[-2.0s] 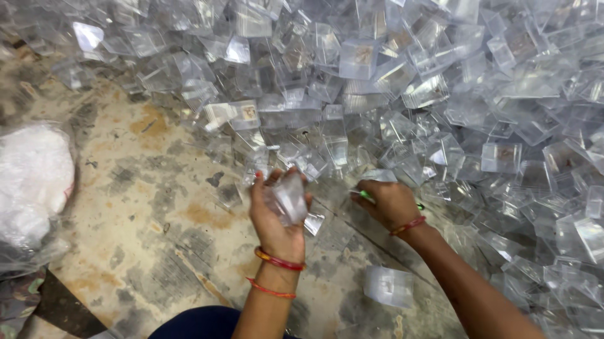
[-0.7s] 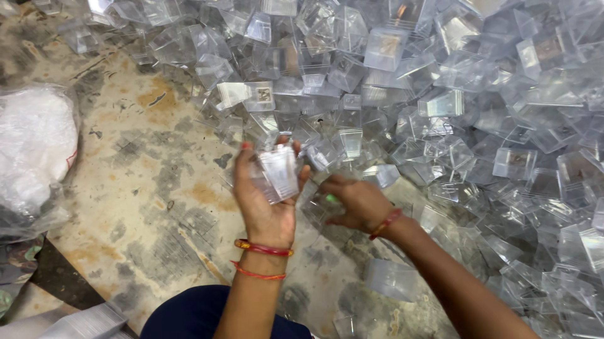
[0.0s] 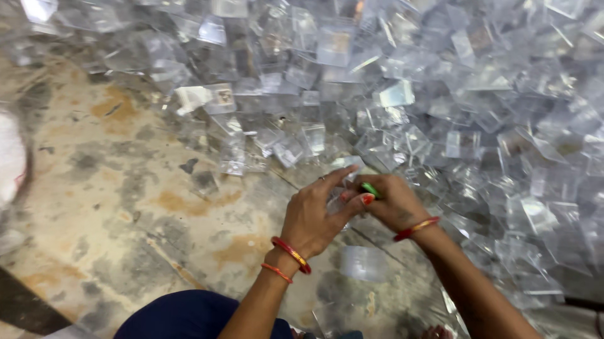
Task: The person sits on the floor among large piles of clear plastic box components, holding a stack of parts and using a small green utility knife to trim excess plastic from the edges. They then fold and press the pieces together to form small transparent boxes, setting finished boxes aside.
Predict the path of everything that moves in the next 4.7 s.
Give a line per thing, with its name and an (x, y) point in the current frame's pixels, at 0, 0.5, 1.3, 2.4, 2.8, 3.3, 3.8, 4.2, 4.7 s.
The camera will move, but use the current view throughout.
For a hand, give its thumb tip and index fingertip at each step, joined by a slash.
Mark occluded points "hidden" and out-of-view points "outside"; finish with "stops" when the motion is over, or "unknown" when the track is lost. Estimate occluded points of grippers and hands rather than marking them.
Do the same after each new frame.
green utility knife: (371, 190) (410, 202) (422, 235) (433, 259) (469, 212) (406, 281) outside outside outside
tall stack of clear plastic box parts: (340, 198) (327, 196) (367, 224) (333, 205) (356, 218) (325, 245) outside outside outside
left hand: (359, 202)/(350, 172) (332, 172)/(342, 176) (393, 233)/(386, 190) (339, 182)/(346, 173) (380, 217)/(374, 186) (330, 222)/(339, 223) outside/(384, 324) outside (278, 299)/(324, 304)
right hand: (356, 198)/(352, 184) (392, 208)/(403, 196) (398, 229)/(384, 227) (402, 242)/(409, 239) (429, 205)/(431, 202) (383, 294)/(395, 262) (408, 337)/(404, 319) outside outside

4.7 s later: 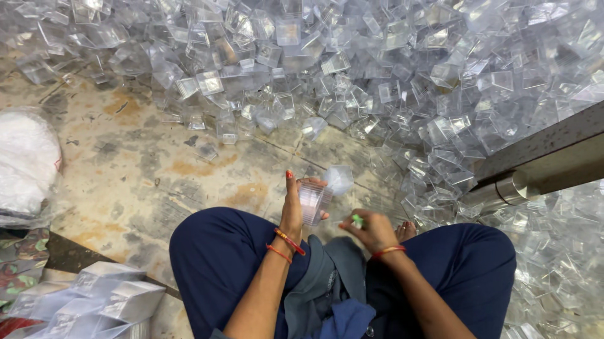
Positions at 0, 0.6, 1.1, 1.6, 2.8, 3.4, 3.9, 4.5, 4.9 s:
green utility knife: (358, 221) (390, 193) (429, 187) (384, 198) (402, 170) (384, 159) (364, 133) (360, 122) (364, 127)
tall stack of clear plastic box parts: (311, 202) (332, 212) (344, 204) (350, 202) (349, 190) (341, 176) (324, 185) (317, 180) (320, 180)
small ribbed stack of clear plastic box parts: (313, 126) (313, 126) (313, 126) (313, 126) (313, 126) (313, 126) (313, 126) (331, 125) (333, 135)
left hand: (287, 173)/(317, 180) (337, 190)/(340, 190) (353, 190)/(353, 190) (357, 188)/(353, 174) (353, 178)/(353, 173) (338, 166)/(335, 154) (317, 168)/(315, 167) (302, 160)/(309, 158) (307, 159)/(314, 156)
right hand: (334, 222)/(342, 220) (372, 192)/(371, 187) (412, 183)/(412, 188) (369, 195)/(362, 193) (391, 140)/(391, 149) (361, 157)/(357, 159) (349, 135)/(350, 140) (338, 123)/(327, 119) (332, 130)/(333, 118)

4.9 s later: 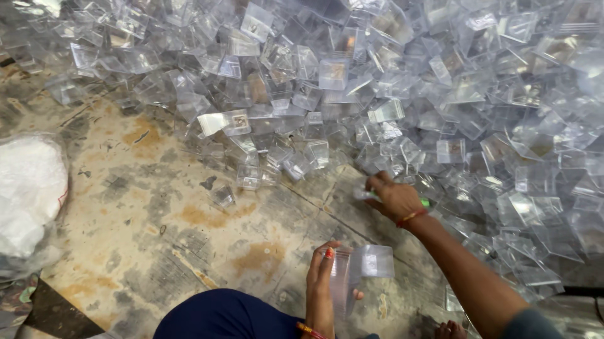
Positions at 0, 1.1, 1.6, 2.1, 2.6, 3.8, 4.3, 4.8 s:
green utility knife: (408, 201) outside outside outside (419, 301) (374, 230) (324, 156) (335, 155)
tall stack of clear plastic box parts: (341, 282) outside outside outside (373, 307) (332, 241) (317, 234) (315, 234)
small ribbed stack of clear plastic box parts: (366, 192) (422, 305) (421, 308) (421, 310) hidden hidden hidden hidden
left hand: (327, 250)/(338, 241) (369, 337)/(401, 313) outside/(405, 317) outside/(406, 319) (387, 312)/(378, 253) (335, 233)/(313, 199) (319, 221)/(303, 196) (314, 219)/(304, 195)
right hand: (365, 197)/(369, 181) (434, 307)/(415, 276) (440, 309)/(416, 282) (442, 300)/(416, 285) (404, 297)/(389, 271) (348, 208)/(338, 199) (300, 162)/(307, 160) (315, 154)/(313, 169)

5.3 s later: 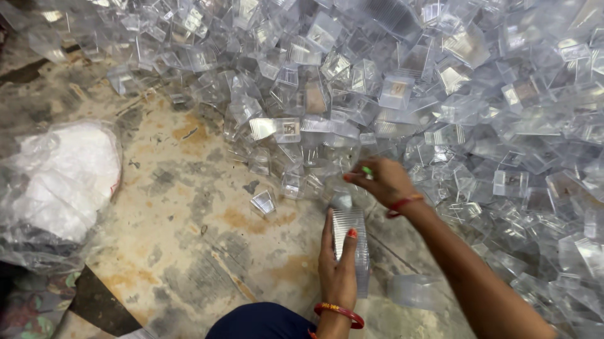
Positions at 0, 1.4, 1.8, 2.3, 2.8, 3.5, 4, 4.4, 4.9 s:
green utility knife: (368, 172) (526, 290) (480, 318) (473, 326) outside outside outside outside outside
tall stack of clear plastic box parts: (350, 250) (350, 265) (395, 300) (400, 328) outside outside outside outside outside
left hand: (353, 228)/(330, 206) (349, 245)/(327, 224) (369, 264)/(405, 268) (359, 286)/(405, 275) outside/(403, 313) outside outside outside outside
right hand: (345, 179)/(355, 175) (474, 278)/(485, 250) (448, 331)/(447, 284) (447, 337)/(447, 288) outside outside outside outside/(559, 323) (574, 335)/(550, 330)

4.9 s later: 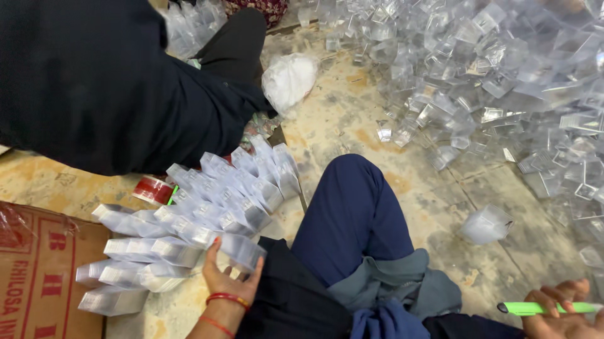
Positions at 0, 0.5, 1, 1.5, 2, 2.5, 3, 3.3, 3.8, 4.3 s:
green utility knife: (547, 308) (534, 303) (536, 312) (541, 319) (529, 324) (509, 316) (505, 308) (512, 312) (508, 307) (601, 319)
tall stack of clear plastic box parts: (236, 252) (206, 268) (194, 261) hidden hidden hidden hidden hidden hidden hidden
left hand: (215, 240)/(233, 258) (180, 261)/(196, 256) (167, 260)/(172, 267) (252, 212)/(258, 199) (268, 209)/(264, 214) (311, 197)/(319, 189) (317, 167)/(323, 154) (319, 170)/(325, 155) (361, 162)/(363, 145) (449, 181)/(455, 171)
right hand: outside/(588, 276) (579, 275)/(574, 279) (589, 293)/(573, 281) (576, 292)/(556, 278) (591, 321)/(564, 297) (562, 317)/(548, 301) (535, 303)/(541, 296) (539, 307)/(544, 304) (522, 296)/(531, 287) outside

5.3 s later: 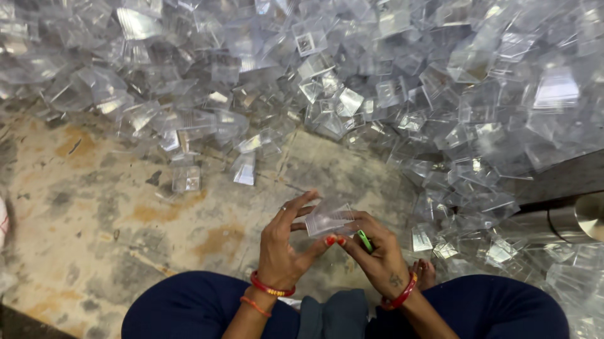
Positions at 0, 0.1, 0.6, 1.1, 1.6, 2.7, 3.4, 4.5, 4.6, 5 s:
green utility knife: (365, 241) (364, 242) (359, 234) (368, 230) (372, 229) (379, 223) (372, 226) (366, 230) (366, 230) (359, 230)
short stack of clear plastic box parts: (327, 219) (328, 222) (327, 225) (326, 225) (325, 227) (324, 221) (326, 228) (324, 232) (324, 232) (319, 237)
left hand: (332, 238)/(314, 193) (335, 238)/(319, 198) (340, 242)/(324, 201) (333, 245)/(323, 207) (336, 249)/(332, 211) (330, 243)/(318, 203) (342, 249)/(323, 208) (338, 248)/(323, 208) (338, 248)/(323, 209) (339, 246)/(321, 204)
right hand: (342, 240)/(338, 231) (341, 241)/(338, 234) (346, 233)/(339, 230) (342, 239)/(342, 207) (344, 239)/(343, 206) (355, 224)/(357, 202) (352, 223)/(344, 216) (347, 229)/(338, 220) (348, 229)/(338, 220) (349, 227)/(331, 222)

